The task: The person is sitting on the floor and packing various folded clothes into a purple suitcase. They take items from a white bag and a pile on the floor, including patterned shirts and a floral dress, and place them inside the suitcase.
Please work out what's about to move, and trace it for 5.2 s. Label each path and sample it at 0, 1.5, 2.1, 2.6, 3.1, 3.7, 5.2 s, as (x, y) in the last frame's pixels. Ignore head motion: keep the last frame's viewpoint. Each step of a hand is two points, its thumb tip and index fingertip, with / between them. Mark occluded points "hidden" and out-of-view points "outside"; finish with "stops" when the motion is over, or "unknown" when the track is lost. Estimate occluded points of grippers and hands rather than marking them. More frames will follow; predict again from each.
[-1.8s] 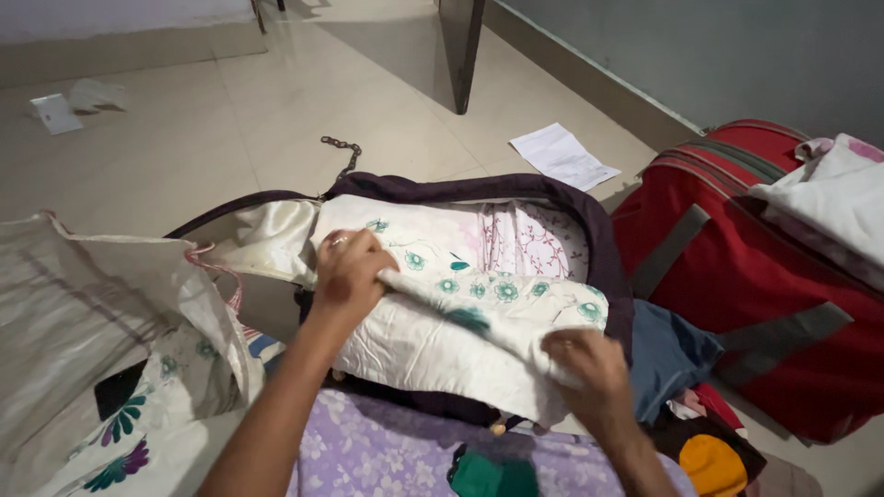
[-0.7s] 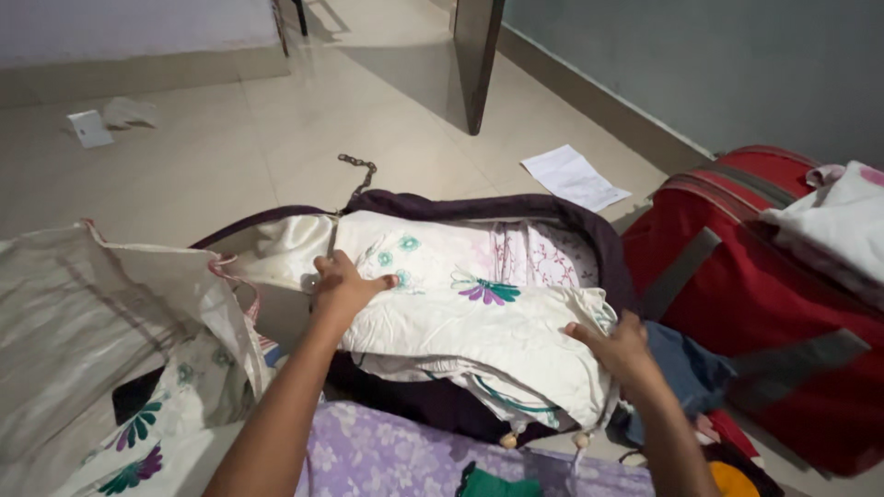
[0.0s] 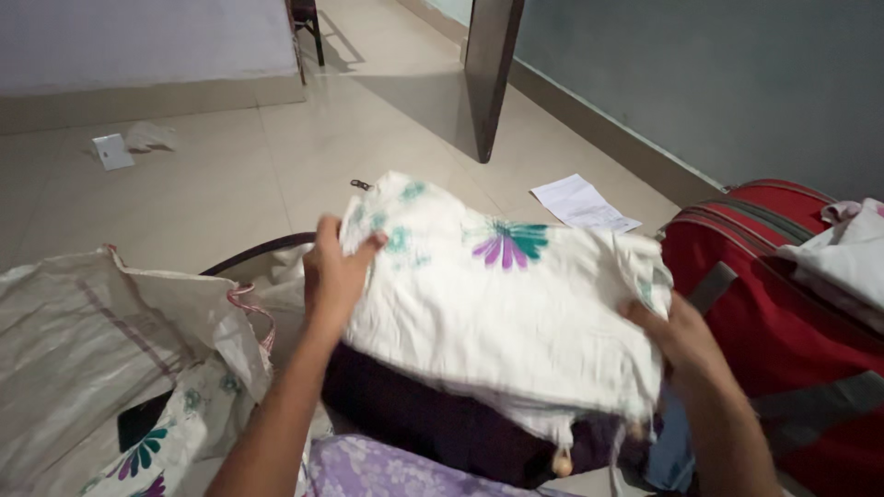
white floral cloth with wooden beads: (500, 304) (546, 273) (436, 329) (432, 342) (392, 334) (424, 340) (430, 309)
white floral cloth with wooden beads: (168, 435) (168, 435) (168, 435) (168, 435) (168, 435) (168, 435) (127, 492)
left hand: (382, 238)/(351, 239) (440, 311)/(444, 305) (395, 406)/(378, 380) (381, 369)/(367, 351) (386, 373)/(358, 363) (392, 361)/(369, 355) outside/(200, 482)
right hand: (626, 308)/(626, 301) (571, 254)/(575, 230) (416, 299)/(414, 294) (414, 314)/(409, 313) (411, 358)/(385, 322) (383, 380)/(364, 364) outside/(231, 461)

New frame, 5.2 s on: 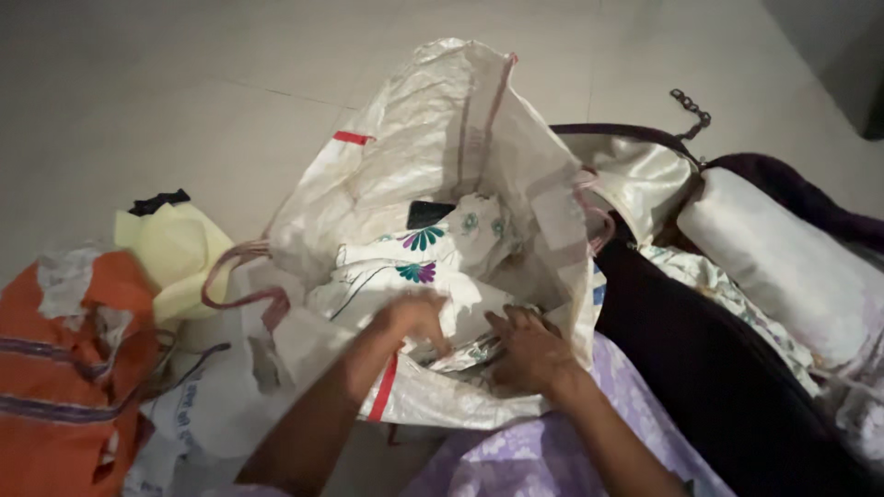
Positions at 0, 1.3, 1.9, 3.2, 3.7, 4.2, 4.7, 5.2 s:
white floral cloth with wooden beads: (421, 283) (483, 306) (472, 331) (759, 272) (833, 426) outside outside outside
left hand: (438, 355)/(440, 305) (429, 330)/(425, 324) (457, 255)/(448, 243) (708, 205)/(721, 185) (725, 239)/(783, 245) outside outside outside
right hand: (496, 366)/(489, 312) (577, 381)/(575, 365) (516, 319)/(521, 313) outside outside outside unknown

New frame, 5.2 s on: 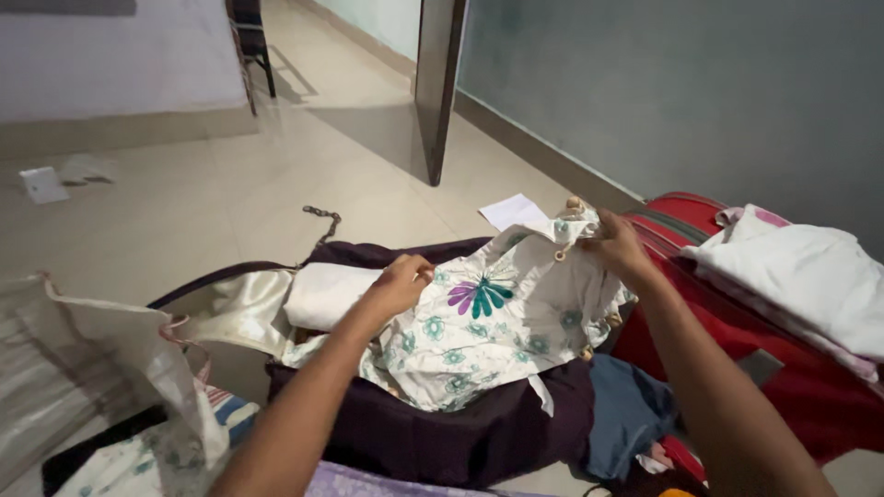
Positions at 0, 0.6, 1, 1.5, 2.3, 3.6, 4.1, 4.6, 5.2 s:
white floral cloth with wooden beads: (495, 311) (503, 325) (503, 322) (516, 327) (509, 321) (506, 298) (469, 295) (460, 309) (377, 357)
left hand: (429, 276)/(424, 271) (446, 300)/(423, 290) (425, 276)/(428, 286) (475, 344)/(471, 329) (433, 270)/(430, 260) (506, 349)/(514, 302) (405, 247)/(421, 261) (422, 287)/(397, 260) (327, 424)/(315, 392)
right hand: (581, 243)/(584, 221) (605, 282)/(602, 261) (597, 283)/(599, 268) (599, 285)/(598, 268) (593, 286)/(622, 258) (577, 299)/(581, 293) (445, 323)/(463, 305) (482, 302)/(499, 293) (397, 317)/(390, 290)

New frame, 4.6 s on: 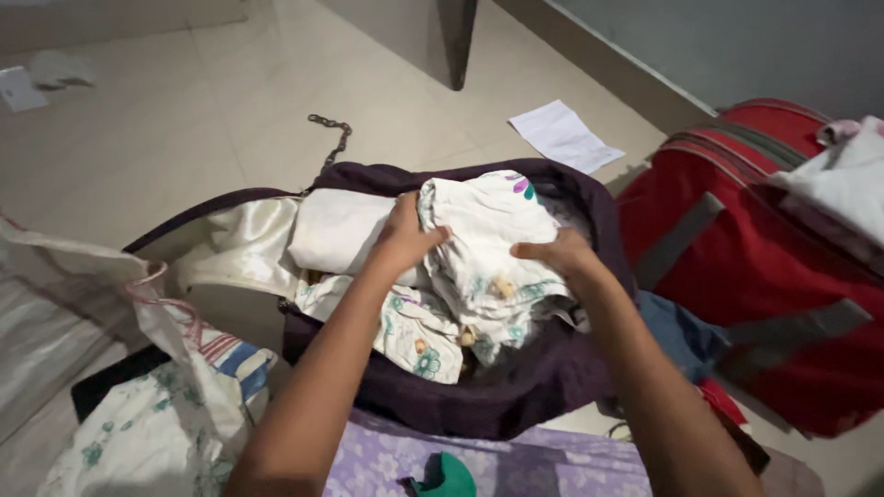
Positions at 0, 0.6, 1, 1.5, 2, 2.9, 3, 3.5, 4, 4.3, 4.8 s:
white floral cloth with wooden beads: (490, 255) (401, 310) (376, 317) (393, 306) (377, 308) (396, 321) (390, 323) (397, 322) (401, 316) (384, 303) (399, 297)
left hand: (447, 230)/(417, 196) (344, 388)/(330, 353) (354, 381)/(325, 363) (342, 379)/(322, 355) (326, 311)/(329, 319) (419, 365)/(440, 291) (420, 363)/(436, 291) (404, 378)/(416, 299) (398, 367)/(425, 293) (401, 332)/(390, 299) outside/(148, 488)
right hand: (517, 249)/(536, 238) (419, 267)/(409, 232) (404, 321)/(389, 249) (393, 319)/(360, 285) (339, 356)/(325, 345) (473, 409)/(479, 392) (480, 411)/(487, 398) (473, 361)/(478, 358) (476, 350)/(479, 338) (435, 340)/(431, 329) (195, 472)/(150, 465)

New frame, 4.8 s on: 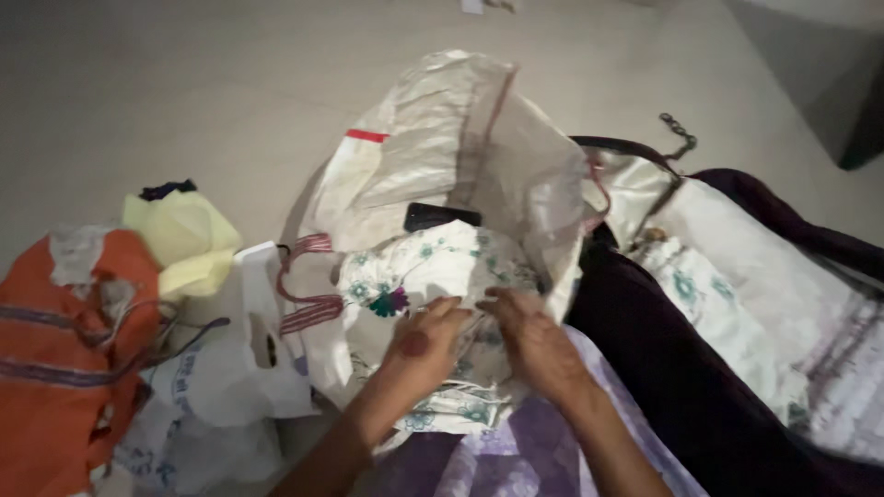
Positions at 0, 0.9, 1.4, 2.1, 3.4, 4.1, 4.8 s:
white floral cloth with embroidered flower: (435, 311) (418, 320) (505, 252) (870, 250) outside outside hidden
left hand: (452, 335)/(465, 314) (381, 337)/(365, 300) (497, 182)/(483, 152) outside (847, 400)/(860, 307) outside outside
right hand: (509, 328)/(488, 302) (485, 337)/(489, 293) (625, 243)/(624, 192) outside outside outside outside

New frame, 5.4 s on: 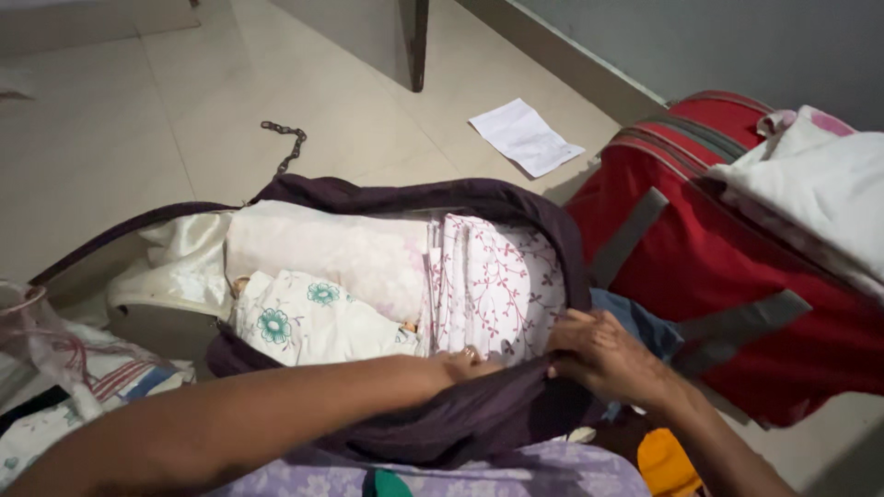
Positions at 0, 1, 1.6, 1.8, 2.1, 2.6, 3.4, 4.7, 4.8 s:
left hand: (500, 426)/(519, 369) (509, 256)/(502, 225) (544, 262)/(539, 240) (510, 258)/(499, 231) (496, 268)/(472, 230) (408, 251)/(407, 213) (335, 290)/(318, 232) (115, 473)/(116, 451) (197, 478)/(165, 451)
right hand: (553, 378)/(546, 359) (568, 372)/(557, 353) (545, 373)/(531, 340) (530, 275)/(516, 256) (517, 268)/(522, 267) (491, 270)/(502, 229) (379, 309)/(364, 250) (147, 438)/(115, 435) (202, 406)/(175, 390)

